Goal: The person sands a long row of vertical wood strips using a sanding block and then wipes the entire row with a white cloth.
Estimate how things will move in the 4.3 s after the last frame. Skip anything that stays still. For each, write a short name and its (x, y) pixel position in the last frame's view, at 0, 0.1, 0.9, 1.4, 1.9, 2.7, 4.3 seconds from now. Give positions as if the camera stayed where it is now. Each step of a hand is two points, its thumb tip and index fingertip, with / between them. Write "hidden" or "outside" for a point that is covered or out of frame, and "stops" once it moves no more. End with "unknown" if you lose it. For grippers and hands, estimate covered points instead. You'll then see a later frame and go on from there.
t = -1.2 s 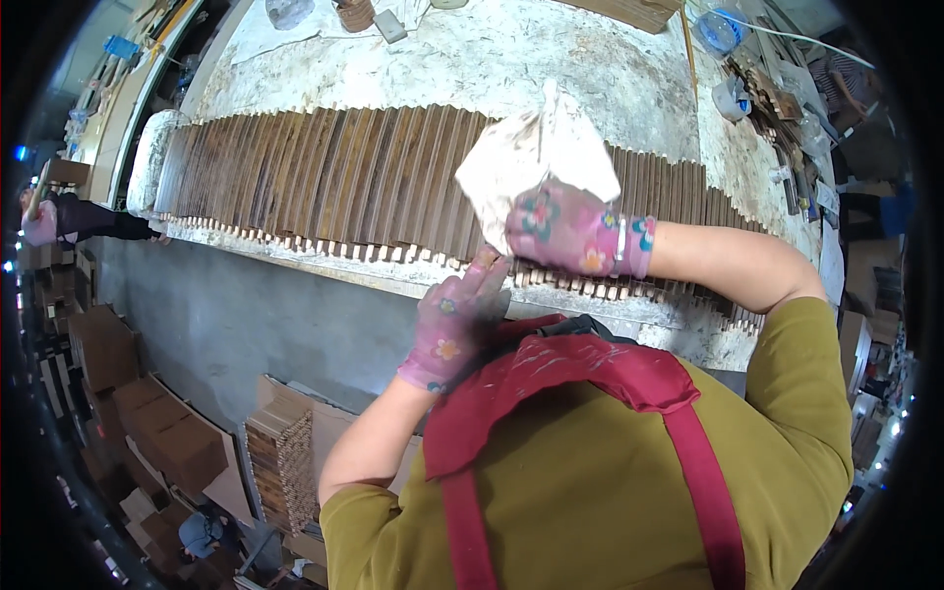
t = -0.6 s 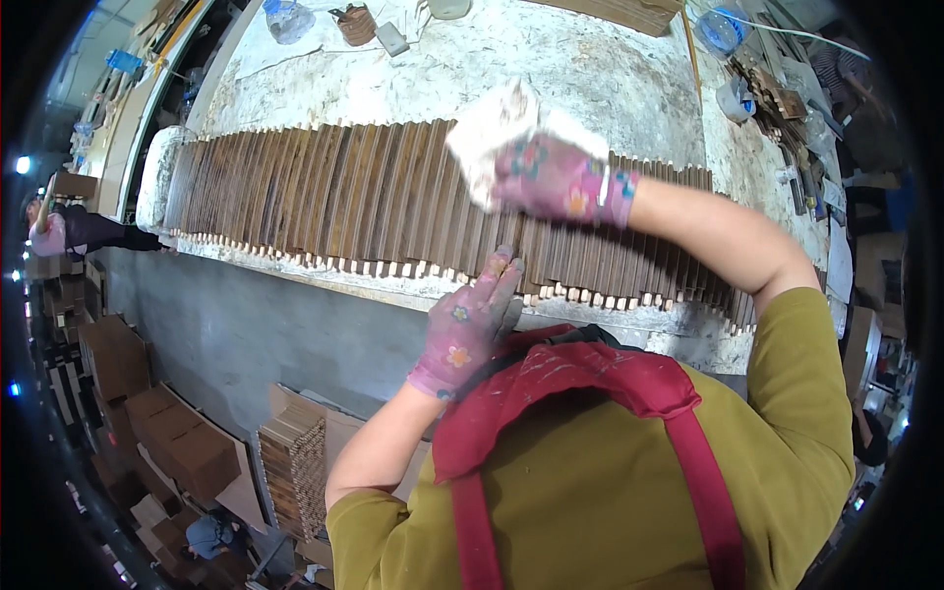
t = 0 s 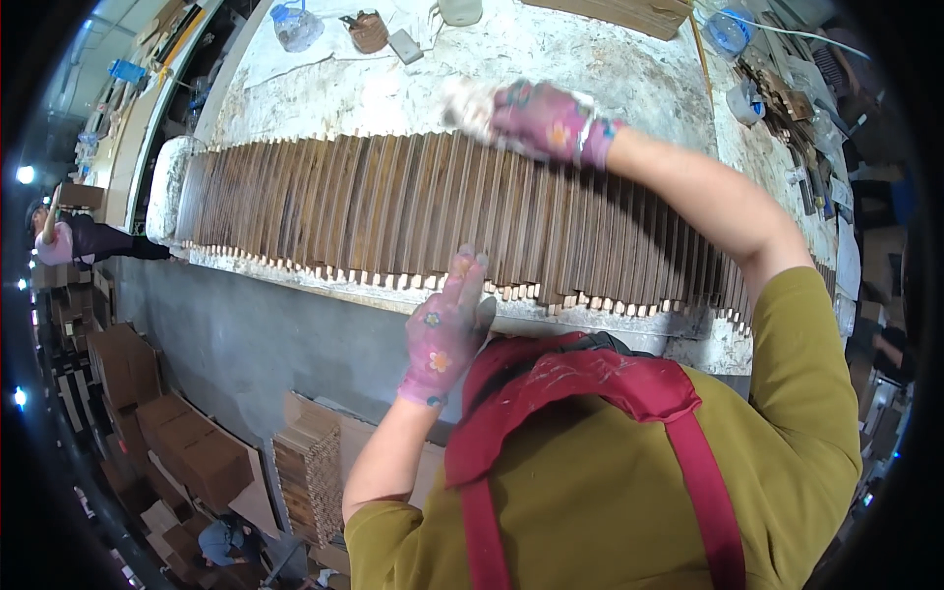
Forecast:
white cloth: (484, 111) (525, 94) (519, 118) (539, 101) (527, 96) (503, 138) (539, 96)
left hand: (486, 305)/(481, 262) (484, 305)/(479, 265) (505, 290)/(498, 243) (497, 290)/(492, 244) (468, 223)/(444, 171) (471, 296)/(465, 256) (482, 294)/(475, 254)
right hand: (510, 139)/(500, 132) (522, 89)/(509, 86) (509, 123)/(505, 116) (533, 111)/(527, 106) (512, 90)/(503, 74) (471, 225)/(440, 202) (475, 139)/(480, 125)

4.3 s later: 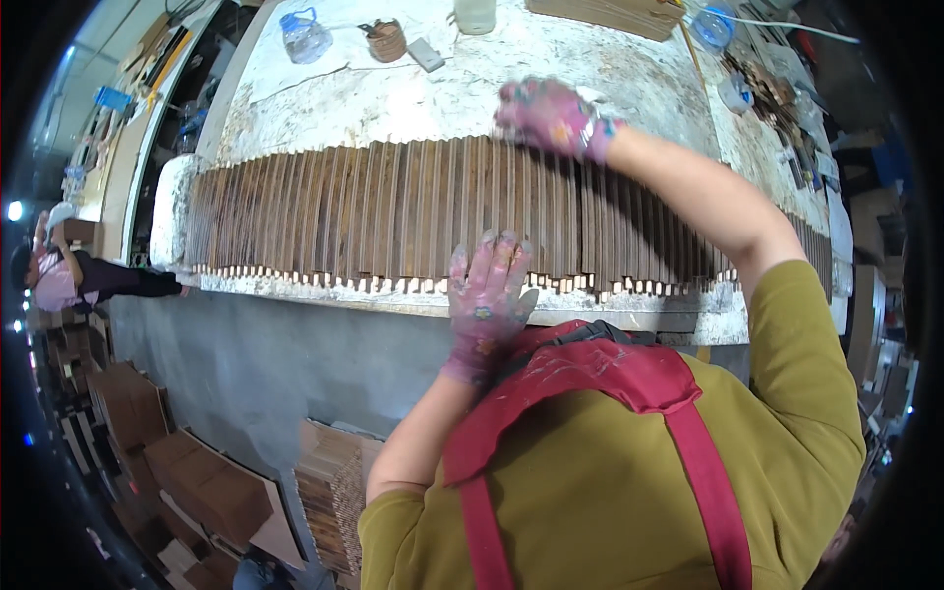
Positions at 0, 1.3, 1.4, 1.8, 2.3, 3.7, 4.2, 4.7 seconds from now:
white cloth: (561, 100) (500, 176) (507, 125) (482, 153) (505, 78) (476, 110) (468, 91) (446, 179)
left hand: (526, 291)/(519, 253) (485, 300)/(482, 291) (484, 299)/(482, 289) (447, 301)/(443, 282) (453, 295)/(456, 270) (454, 291)/(454, 262) (446, 289)/(439, 261) (423, 306)/(415, 281)
right hand: (504, 144)/(505, 130) (479, 257)/(450, 244) (475, 213)/(454, 192) (469, 163)/(450, 143) (444, 144)/(441, 140) (444, 176)/(433, 173) (454, 101)/(447, 97) (418, 256)/(412, 247)

